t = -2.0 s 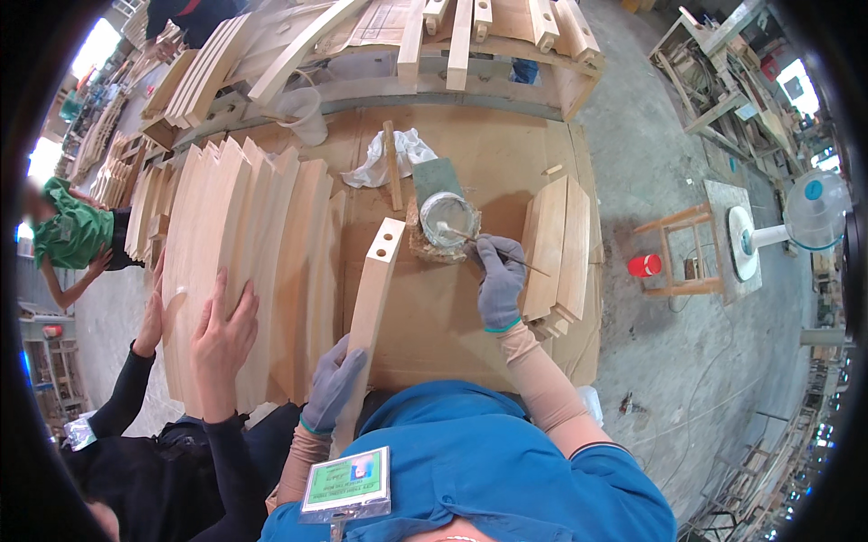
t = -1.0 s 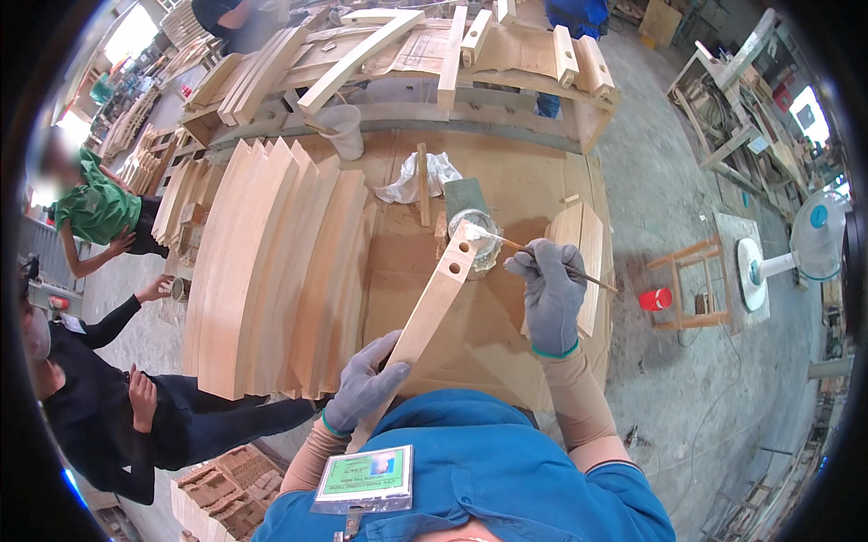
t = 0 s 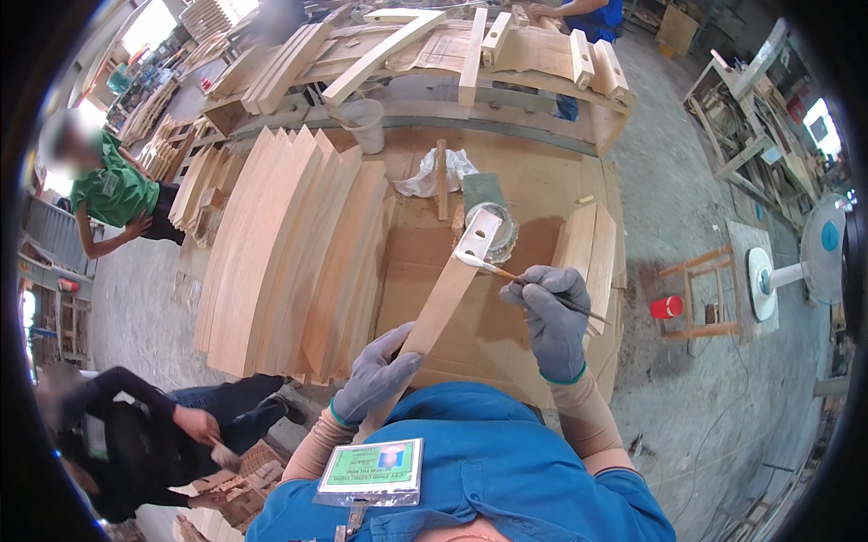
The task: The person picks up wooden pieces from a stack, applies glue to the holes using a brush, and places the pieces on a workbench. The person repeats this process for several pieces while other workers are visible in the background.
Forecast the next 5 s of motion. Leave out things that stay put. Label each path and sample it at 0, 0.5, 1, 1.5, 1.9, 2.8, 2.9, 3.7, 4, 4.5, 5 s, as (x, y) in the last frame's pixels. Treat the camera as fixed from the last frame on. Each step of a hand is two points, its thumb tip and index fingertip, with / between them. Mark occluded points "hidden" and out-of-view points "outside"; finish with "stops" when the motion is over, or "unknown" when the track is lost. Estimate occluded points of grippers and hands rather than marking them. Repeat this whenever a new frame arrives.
thin wooden glue brush: (534, 287) (563, 268) (561, 231) (559, 191) (549, 183) (577, 215) (550, 246) (544, 267) (550, 253) (585, 265) (588, 259)
long curved wooden piece: (429, 325) (435, 319) (434, 321) (437, 321) (436, 320) (422, 321) (420, 316) (425, 313) (424, 315) (392, 317) (384, 323)
left hand: (417, 359)/(423, 330) (419, 364)/(425, 331) (416, 365)/(419, 334) (421, 362)/(422, 331) (419, 364)/(418, 328) (411, 360)/(414, 331) (412, 352)/(412, 325) (408, 358)/(411, 323) (407, 366)/(413, 330) (401, 328)/(390, 311) (391, 266)/(369, 235)
right hand: (535, 289)/(548, 288) (552, 258)/(561, 263) (576, 228)/(582, 233) (511, 223)/(533, 226) (514, 203)/(532, 208) (550, 219)/(570, 220) (532, 250)/(556, 261) (518, 261)/(534, 268) (536, 257)/(551, 268) (567, 264)/(576, 279) (590, 266)/(586, 250)

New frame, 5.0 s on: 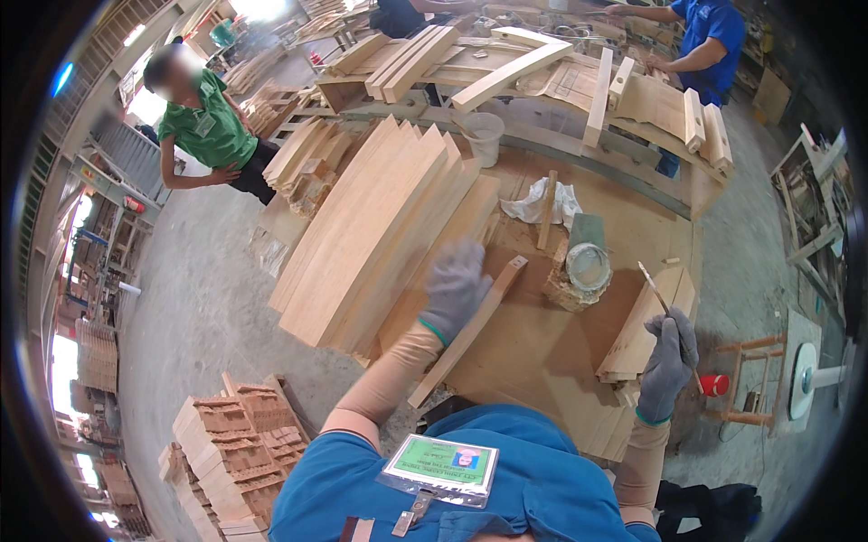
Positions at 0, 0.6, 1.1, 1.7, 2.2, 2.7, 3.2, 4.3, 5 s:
thin wooden glue brush: (669, 318) (658, 308) (656, 300) (631, 264) (630, 276) (621, 283) (614, 303) (643, 288) (643, 299)
long curved wooden piece: (372, 233) (365, 227) (374, 219) (476, 326) (486, 333) (485, 336) (486, 335) (513, 331) (522, 334)
left hand: (484, 281)/(472, 246) (364, 332)/(324, 312) (401, 210)/(381, 181) (486, 339)/(490, 312) (490, 349)/(493, 325) (493, 350)/(493, 328) (492, 351)/(492, 329) (502, 367)/(506, 325) (508, 378)/(510, 330)
right hand: (669, 325)/(669, 310) (661, 312)/(659, 295) (656, 297)/(655, 284) (605, 265)/(609, 268) (615, 268)/(617, 272) (611, 276)/(614, 278) (604, 291)/(606, 291) (646, 282)/(649, 286) (638, 301)/(647, 300)

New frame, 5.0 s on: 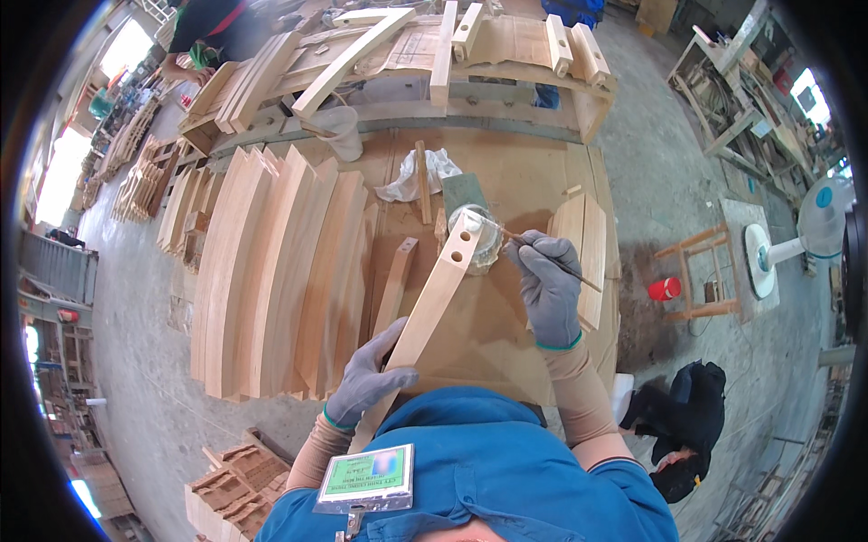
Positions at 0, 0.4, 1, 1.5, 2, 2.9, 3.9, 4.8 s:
thin wooden glue brush: (536, 249) (526, 275) (533, 200) (542, 180) (541, 185) (558, 260) (550, 287) (592, 301)
long curved wooden piece: (418, 325) (414, 332) (417, 327) (419, 324) (415, 328) (414, 326) (408, 322) (354, 335)
left hand: (417, 375)/(409, 322) (415, 373)/(406, 321) (417, 377)/(408, 320) (413, 383)/(407, 325) (413, 382)/(404, 326) (410, 384)/(408, 325) (402, 384)/(405, 328) (359, 353)/(339, 317)
right hand: (531, 253)/(541, 249) (519, 279)/(531, 276) (504, 208)/(513, 217) (507, 188)/(527, 198) (511, 196)/(526, 205) (553, 257)/(560, 260) (526, 272)/(540, 287) (566, 301)/(565, 283)

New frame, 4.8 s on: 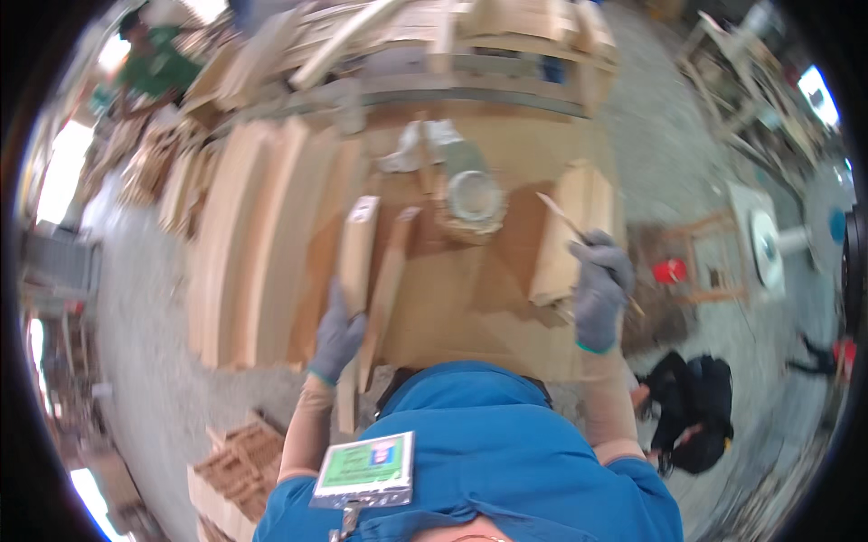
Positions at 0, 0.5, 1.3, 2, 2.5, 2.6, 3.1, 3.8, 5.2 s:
thin wooden glue brush: (591, 249) (582, 242) (567, 237) (585, 255) (585, 244) (581, 246) (586, 235) (537, 236) (266, 204)
long curved wooden piece: (351, 298) (395, 285) (403, 277) (401, 273) (402, 281) stops
left hand: (357, 316)/(336, 280) (400, 298)/(386, 273) (415, 324)/(379, 286) (402, 313)/(372, 284) (403, 322)/(375, 289) (403, 321)/(374, 290) (405, 322)/(376, 292) (402, 323)/(380, 297) (183, 281)/(164, 268)
right hand: (565, 249)/(563, 231) (578, 246)/(585, 250) (570, 250)/(559, 242) (568, 252)/(572, 255) (562, 234)/(582, 217) (558, 236)/(580, 220) (562, 234)/(579, 224) (518, 223)/(532, 202) (256, 222)/(264, 180)

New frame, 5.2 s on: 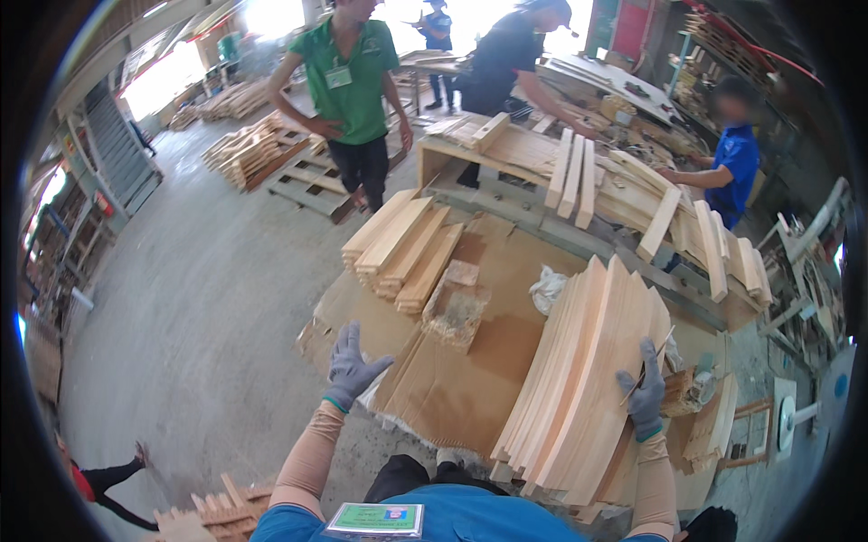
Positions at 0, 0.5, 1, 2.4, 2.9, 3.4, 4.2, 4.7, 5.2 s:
thin wooden glue brush: (647, 367) (660, 454) outside outside (714, 505) (725, 395) (720, 390) (722, 393) (720, 426)
pair of short drilled wooden pieces: (384, 228) (384, 228) (382, 226) outside (676, 481) (655, 465) (669, 448) stops
left hand: (393, 360)/(354, 321) (401, 265)/(378, 226) (393, 235)/(385, 227) outside (666, 503)/(672, 461) (653, 486)/(642, 443) (668, 468)/(654, 427) stops
right hand: (620, 375)/(645, 344) (659, 434)/(684, 422) (616, 527)/(645, 522) outside (715, 506)/(716, 496) (722, 393)/(722, 394) (716, 386)/(716, 390) (716, 387)/(715, 390) (712, 419)/(716, 417)

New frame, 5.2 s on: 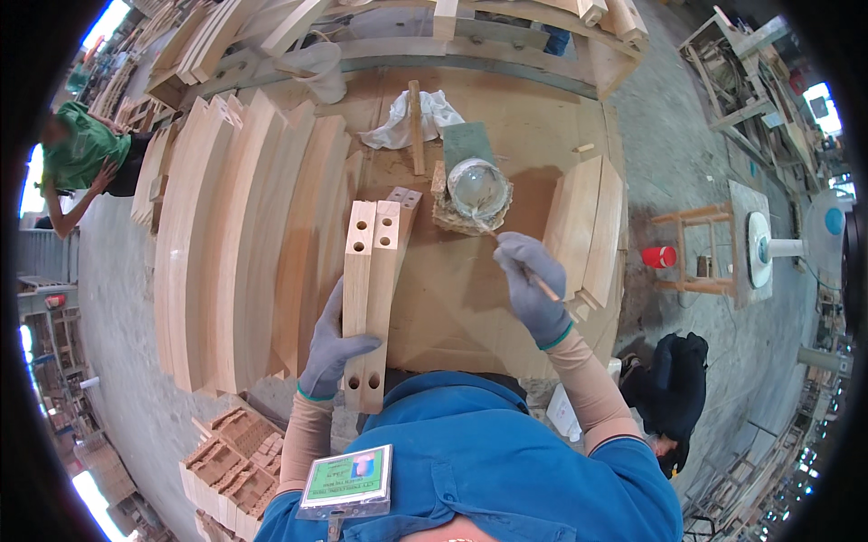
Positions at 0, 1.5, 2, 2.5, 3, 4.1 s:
thin wooden glue brush: (526, 268) (456, 288) (489, 246) (503, 242) (498, 249) (525, 232)
pair of short drilled wooden pieces: (368, 305) (392, 360) (395, 363) (394, 364) (386, 368) (387, 328)
left hand: (378, 343)/(356, 276) (399, 406)/(378, 319) (402, 413)/(382, 324) (399, 415)/(377, 325) (389, 424)/(372, 331) (393, 375)/(371, 299)
right hand: (500, 252)/(507, 250) (410, 315)/(442, 308) (441, 267)/(467, 271) (464, 256)/(482, 257) (473, 272)/(481, 266) (503, 222)/(507, 224)

